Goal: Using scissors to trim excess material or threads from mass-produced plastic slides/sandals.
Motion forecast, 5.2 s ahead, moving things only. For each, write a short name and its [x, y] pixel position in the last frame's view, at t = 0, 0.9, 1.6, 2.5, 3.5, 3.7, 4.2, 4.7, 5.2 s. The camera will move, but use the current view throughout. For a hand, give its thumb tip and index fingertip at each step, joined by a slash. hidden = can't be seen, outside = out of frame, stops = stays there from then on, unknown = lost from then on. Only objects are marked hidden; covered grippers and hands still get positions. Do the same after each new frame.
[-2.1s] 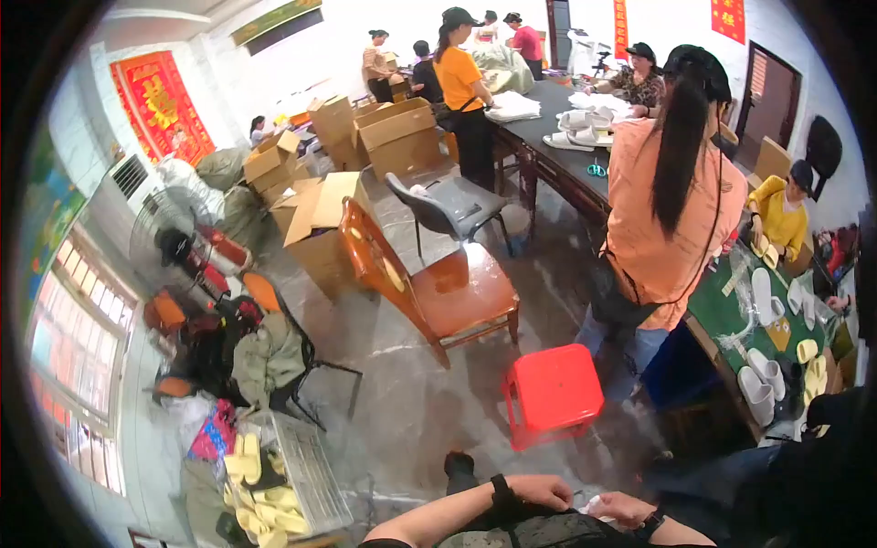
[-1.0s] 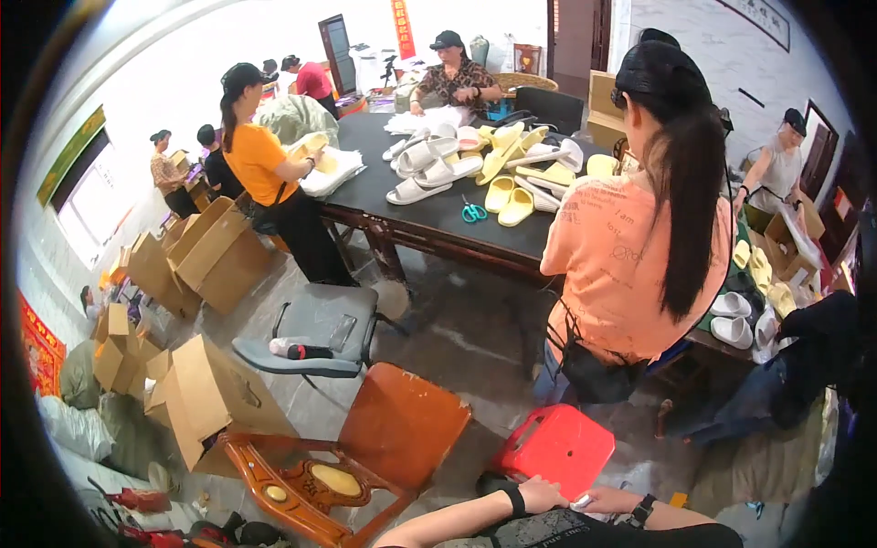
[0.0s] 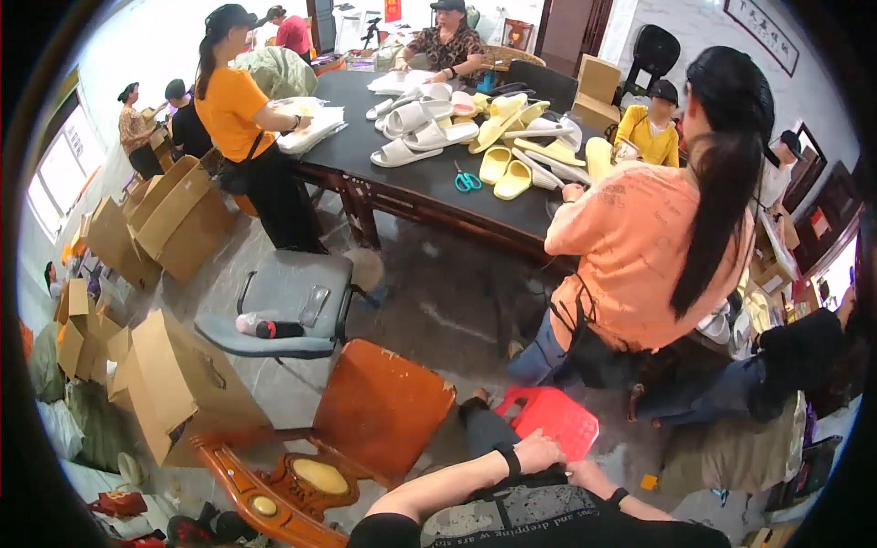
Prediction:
teal-handled scissors: [465, 178] [465, 178] [465, 178] [465, 178] [460, 187] [455, 164] [424, 157] [421, 148] [443, 148]
left hand: [548, 463]/[555, 463] [554, 376]/[556, 379] [431, 256]/[435, 257] [398, 153]/[401, 151] [409, 145]/[408, 146] [411, 148]/[409, 150] [402, 148]/[400, 151] [401, 148]/[400, 151] [367, 157]/[366, 161]
right hand: [568, 475]/[563, 473] [591, 451]/[585, 454] [521, 349]/[521, 343] [499, 232]/[493, 231] [463, 199]/[465, 195] [448, 175]/[450, 174] [418, 158]/[412, 170] [416, 150]/[408, 160] [436, 154]/[435, 160]

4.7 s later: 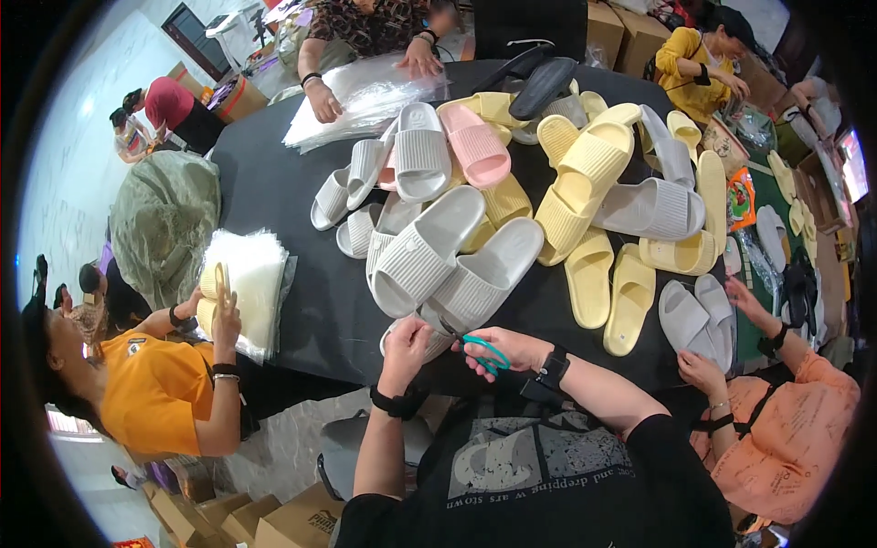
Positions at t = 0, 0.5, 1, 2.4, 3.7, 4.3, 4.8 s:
teal-handled scissors: [473, 344] [517, 338] [553, 331] [568, 339] [565, 334] [558, 334] [588, 334]
yellow slide sandal: hidden hidden [393, 202] [468, 222] [443, 222] [446, 244] [510, 254]
yellow slide sandal: hidden hidden [499, 243] [499, 243] [535, 259] [540, 260] [549, 247]
left hand: [427, 327]/[426, 330] [385, 376]/[385, 377] [395, 429]/[392, 428] [456, 280]/[445, 265] [410, 278]/[434, 270] [417, 312]/[422, 309] [495, 305]/[475, 263]
right hand: [465, 347]/[455, 353] [507, 345]/[501, 339] [543, 335]/[539, 325] [553, 347]/[550, 328] [547, 340]/[551, 314] [541, 339]/[545, 314] [568, 337]/[574, 308]

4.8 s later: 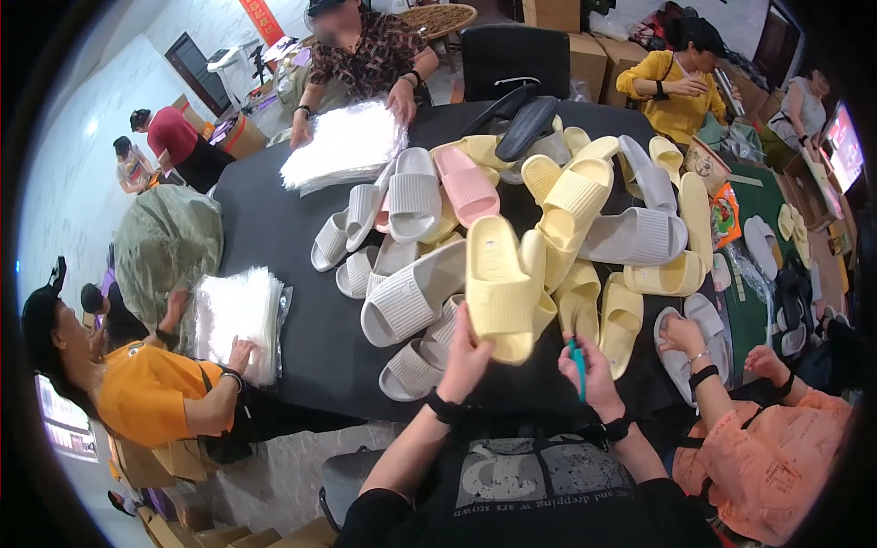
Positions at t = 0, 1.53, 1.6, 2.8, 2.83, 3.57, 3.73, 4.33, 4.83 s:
teal-handled scissors: [577, 360] [581, 370] [580, 371] [551, 323] [551, 323] [538, 307] [541, 310] [547, 319] [547, 319]
yellow slide sandal: [497, 289] [547, 352] stops
yellow slide sandal: [534, 281] [572, 305] [572, 305] [572, 305] [572, 305] hidden hidden hidden hidden
light gray ribbed slide sandal: [411, 296] [422, 262] [419, 265] [419, 270] [419, 270] [441, 304] stops
light gray ribbed slide sandal: [448, 330] [468, 346] [472, 340] [504, 276] [507, 278] [496, 306] stops
left hand: [488, 339]/[467, 300] [407, 297]/[413, 289] [406, 297]/[415, 288] [452, 271]/[457, 272] [453, 272]/[458, 273] [412, 253]/[426, 246] [423, 246]/[435, 239] [467, 228]/[473, 230] [535, 223]/[539, 217]
right hand: [558, 364]/[564, 337] [560, 381]/[564, 345] [559, 382]/[563, 343] [551, 338]/[562, 311] [550, 338]/[561, 311] [541, 334]/[543, 306] [530, 335]/[531, 308] [491, 370]/[494, 345] [508, 366]/[503, 351]

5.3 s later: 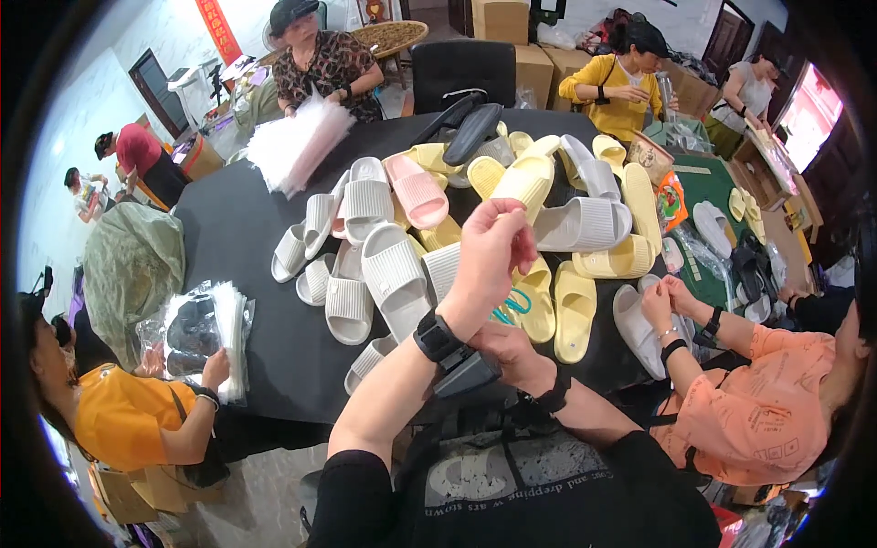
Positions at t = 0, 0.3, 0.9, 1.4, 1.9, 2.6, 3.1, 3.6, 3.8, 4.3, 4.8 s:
left hand: [518, 209]/[519, 207] [542, 230]/[547, 226] [600, 313]/[606, 308] [588, 304]/[591, 295] [478, 243]/[477, 236] [464, 252]/[460, 247] [473, 284]/[475, 279] [548, 326]/[556, 319] [556, 350]/[558, 329] [549, 380]/[563, 357] [546, 368]/[559, 357]
right hand: [466, 361]/[452, 343] [479, 352]/[471, 345] [467, 377]/[457, 374] [442, 395]/[430, 387] [466, 351]/[455, 346] [444, 389]/[434, 368] [458, 325]/[444, 314] [541, 240]/[530, 236] [529, 243]/[522, 240] [514, 269]/[514, 263] [519, 261]/[516, 257]

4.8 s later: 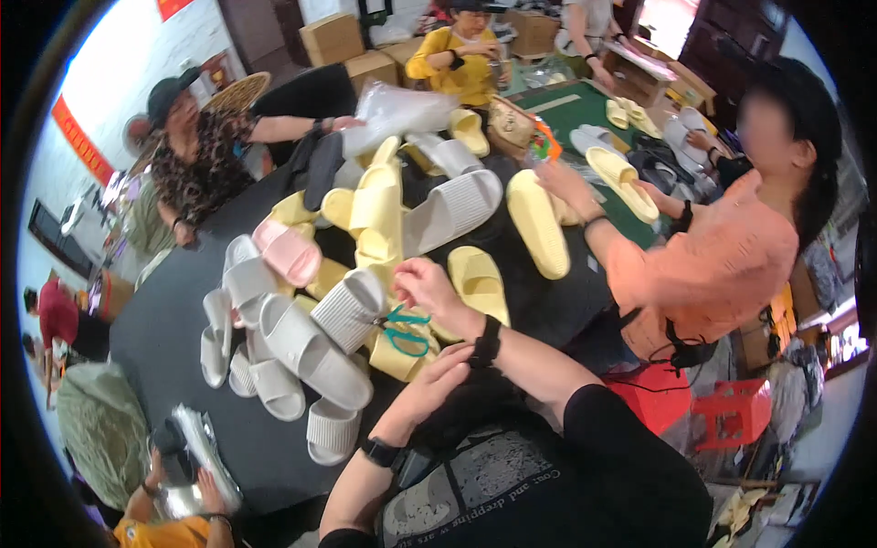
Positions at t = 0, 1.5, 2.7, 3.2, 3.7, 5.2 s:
teal-handled scissors: [400, 329] [400, 329] [400, 329] [400, 329] [404, 330] [360, 311]
light gray ribbed slide sandal: [314, 352] [314, 352] [314, 352] [322, 366] [320, 366] [328, 392]
light gray ribbed slide sandal: [349, 310] [349, 310] [349, 310] [349, 310] [349, 310] [330, 328]
left hand: [464, 370]/[474, 352] [467, 391]/[480, 385] [463, 386]/[477, 376] [349, 404]/[352, 395] [344, 383]/[342, 376] [322, 370]/[332, 387]
right hand: [395, 278]/[392, 276] [405, 254]/[403, 256] [387, 342]/[383, 337] [463, 320]/[459, 312] [433, 338]/[410, 311] [365, 311]/[362, 293]

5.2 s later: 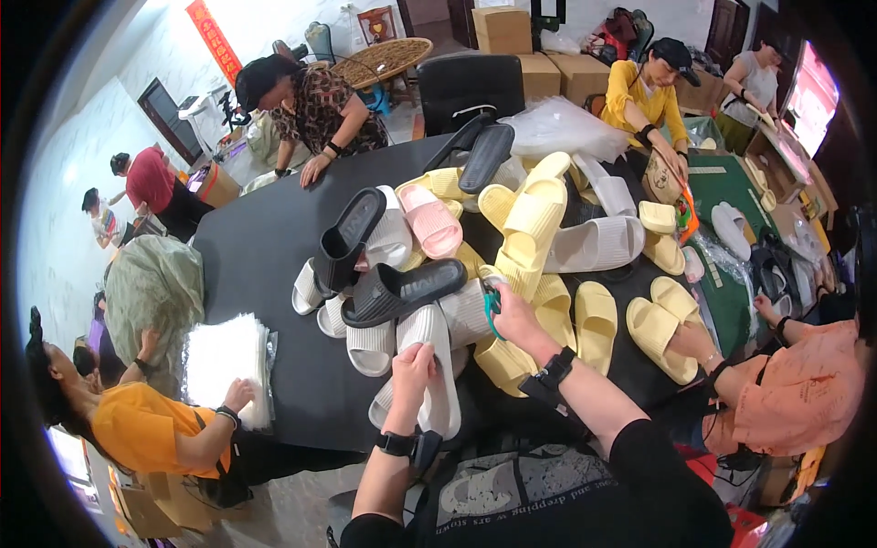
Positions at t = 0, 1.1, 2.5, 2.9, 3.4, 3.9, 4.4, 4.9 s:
teal-handled scissors: [491, 306] [508, 351] [517, 367] [510, 357] [531, 338] [566, 318] [563, 315] [522, 317]
light gray ribbed slide sandal: [429, 367] [430, 346] [425, 332] [440, 336] [446, 336] [475, 328] [494, 336] [470, 350]
light gray ribbed slide sandal: [466, 312] [486, 357] [468, 373] [470, 385] [457, 388] [448, 394] hidden hidden
left hand: [430, 344]/[432, 363] [448, 371]/[458, 375] [445, 371]/[443, 354] [457, 375]/[460, 369] [463, 379]/[465, 370] [454, 398]/[458, 372] [422, 410]/[434, 394] [381, 398]/[372, 388]
right hand: [491, 306]/[494, 288] [518, 345]/[525, 319] [521, 376]/[526, 352] [514, 368]/[521, 343] [525, 347]/[538, 320] [567, 321]/[578, 293] [566, 315]/[572, 289] [525, 322]/[527, 296]

